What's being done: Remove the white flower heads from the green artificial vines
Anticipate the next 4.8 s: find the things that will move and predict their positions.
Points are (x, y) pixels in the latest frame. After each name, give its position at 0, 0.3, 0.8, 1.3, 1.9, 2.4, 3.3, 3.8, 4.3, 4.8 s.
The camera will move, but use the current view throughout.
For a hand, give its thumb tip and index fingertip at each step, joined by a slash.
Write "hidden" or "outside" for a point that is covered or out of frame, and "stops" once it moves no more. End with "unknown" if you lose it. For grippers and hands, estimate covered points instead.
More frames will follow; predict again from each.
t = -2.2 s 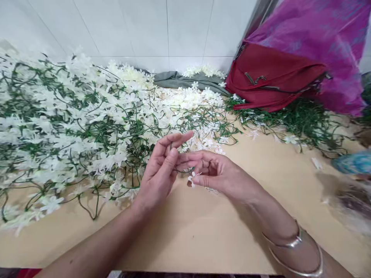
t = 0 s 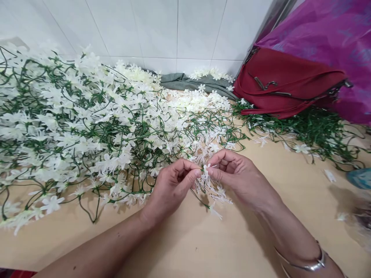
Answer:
green artificial stem: (198, 197) (200, 195) (203, 191) (207, 190) (182, 173) hidden hidden hidden hidden hidden
white flower head: (206, 169) (202, 168) (200, 167) (204, 167) (178, 149) hidden hidden hidden hidden hidden
green artificial stem: hidden hidden hidden hidden hidden hidden (230, 151) (223, 162) (210, 177) (211, 178)
left hand: (199, 171)/(199, 176) (196, 169)/(197, 174) (196, 169)/(197, 174) (197, 170)/(198, 175) (176, 157)/(173, 145) (195, 185)/(215, 176) (224, 212)/(230, 208) (213, 190)/(217, 172) (199, 173)/(205, 180) (213, 189)/(219, 183)
right hand: (205, 169)/(211, 166) (200, 167)/(207, 167) (200, 167)/(207, 166) (201, 168)/(208, 164) (241, 139)/(243, 142) (255, 127)/(268, 117) (228, 153)/(229, 159) (229, 165)/(224, 167) (225, 171)/(220, 170) (232, 169)/(232, 171)

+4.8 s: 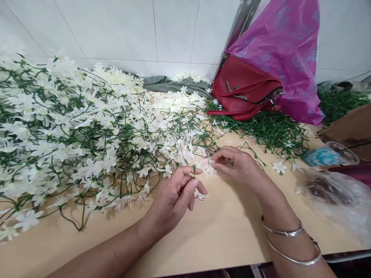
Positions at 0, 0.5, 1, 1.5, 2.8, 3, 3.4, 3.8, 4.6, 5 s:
green artificial stem: (194, 171) (188, 166) (185, 163) (177, 164) (177, 164) (179, 163) (179, 161) (190, 166) (194, 173) (192, 172)
white flower head: hidden (215, 154) (196, 172) (191, 167) (193, 165) (195, 166) (198, 165) (200, 167) (198, 173) (195, 171)
left hand: (196, 181)/(201, 175) (190, 173)/(194, 172) (191, 172)/(191, 174) (189, 167)/(189, 169) (190, 166)/(191, 171) (190, 168)/(194, 171) (179, 164)/(192, 171) (190, 172)/(195, 167) (192, 175)/(196, 176) (189, 172)/(194, 176)
right hand: (214, 162)/(213, 163) (218, 155)/(218, 152) (206, 170)/(211, 171) (212, 175)/(215, 179) (195, 165)/(194, 161) (195, 166)/(194, 162) (201, 161)/(203, 163) (200, 166)/(203, 166) (197, 172)/(200, 174) (194, 170)/(197, 173)

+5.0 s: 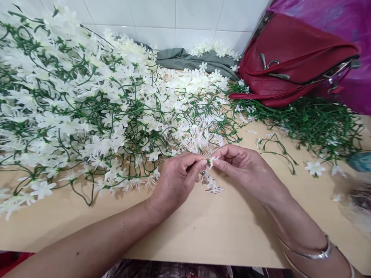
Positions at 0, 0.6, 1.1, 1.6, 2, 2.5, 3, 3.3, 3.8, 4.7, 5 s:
green artificial stem: (207, 161) (199, 154) (190, 147) (196, 147) hidden hidden hidden hidden hidden hidden (190, 162)
white flower head: (213, 185) (213, 185) (213, 185) (211, 167) (215, 167) (208, 157) (207, 155) (207, 154) (206, 153) (226, 150) (210, 174)
left hand: (204, 162)/(209, 166) (204, 161)/(207, 169) (190, 153)/(196, 135) (201, 162)/(216, 157) (214, 170)/(217, 166) (203, 157)/(205, 161) (203, 154)/(204, 160) (205, 155)/(206, 159) (204, 154)/(205, 157) (191, 139)/(201, 132) (191, 138)/(204, 133)
right hand: (211, 160)/(213, 164) (209, 159)/(212, 163) (211, 192)/(220, 180) (218, 170)/(218, 173) (221, 166)/(221, 168) (221, 169)/(224, 173) (220, 157)/(221, 156) (215, 155)/(212, 158) (212, 155)/(211, 159) (222, 148)/(225, 152) (206, 171)/(213, 174)

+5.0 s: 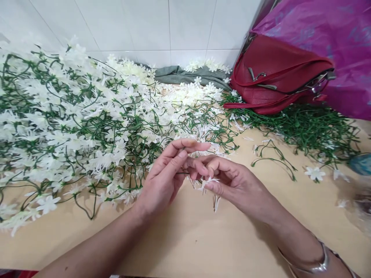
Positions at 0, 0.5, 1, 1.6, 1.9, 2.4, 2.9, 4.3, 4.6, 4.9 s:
green artificial stem: (187, 173) (207, 171) (209, 192) (207, 194) (207, 194) (206, 195) (206, 192) (207, 190) stops
white flower head: hidden hidden (229, 207) (226, 199) (226, 197) (226, 195) (224, 191) (222, 189) (221, 190) (225, 187)
white flower head: (208, 183) (231, 157) (237, 164) (220, 169) (215, 168) (211, 169) (210, 166) (208, 168) (208, 168) (207, 162)
left hand: (186, 150)/(197, 145) (204, 171)/(219, 160) (206, 164)/(206, 163) (210, 170)/(210, 172) (209, 171)/(208, 174) (206, 171)/(206, 176) (204, 168)/(204, 175) (202, 169)/(204, 176) (202, 169)/(204, 176) (201, 165)/(202, 172)
right hand: (202, 181)/(209, 184) (226, 157)/(234, 159) (234, 163)/(239, 164) (217, 168)/(220, 171) (213, 167)/(214, 169) (208, 168)/(210, 170) (206, 165)/(209, 166) (204, 166)/(209, 171) (204, 164)/(208, 169) (212, 160)/(208, 156)

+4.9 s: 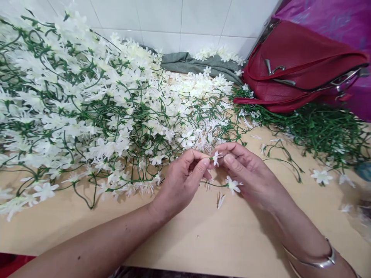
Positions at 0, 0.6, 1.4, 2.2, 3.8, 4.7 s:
green artificial stem: hidden hidden hidden (223, 151) (213, 174) (200, 174)
white flower head: hidden hidden hidden hidden (365, 80) (210, 150)
right hand: (222, 156)/(215, 152) (215, 162)/(219, 167) (245, 145)/(241, 147) (221, 167)/(218, 167) outside/(370, 77) (214, 153)/(212, 146)

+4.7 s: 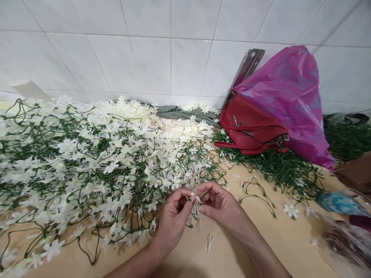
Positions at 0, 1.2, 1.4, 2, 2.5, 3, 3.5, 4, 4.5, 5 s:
green artificial stem: (189, 222) (190, 231) (191, 231) (198, 219) (199, 216) (200, 219) (200, 216) (201, 215) (197, 220) (199, 218)
right hand: (197, 204)/(198, 193) (222, 182)/(220, 183) (212, 184)/(211, 185) (208, 193)/(207, 193) (201, 199)/(204, 195) (201, 199)/(204, 189) (203, 198)/(205, 188) (202, 199)/(205, 189) (202, 199)/(203, 189) (199, 194)/(203, 190)

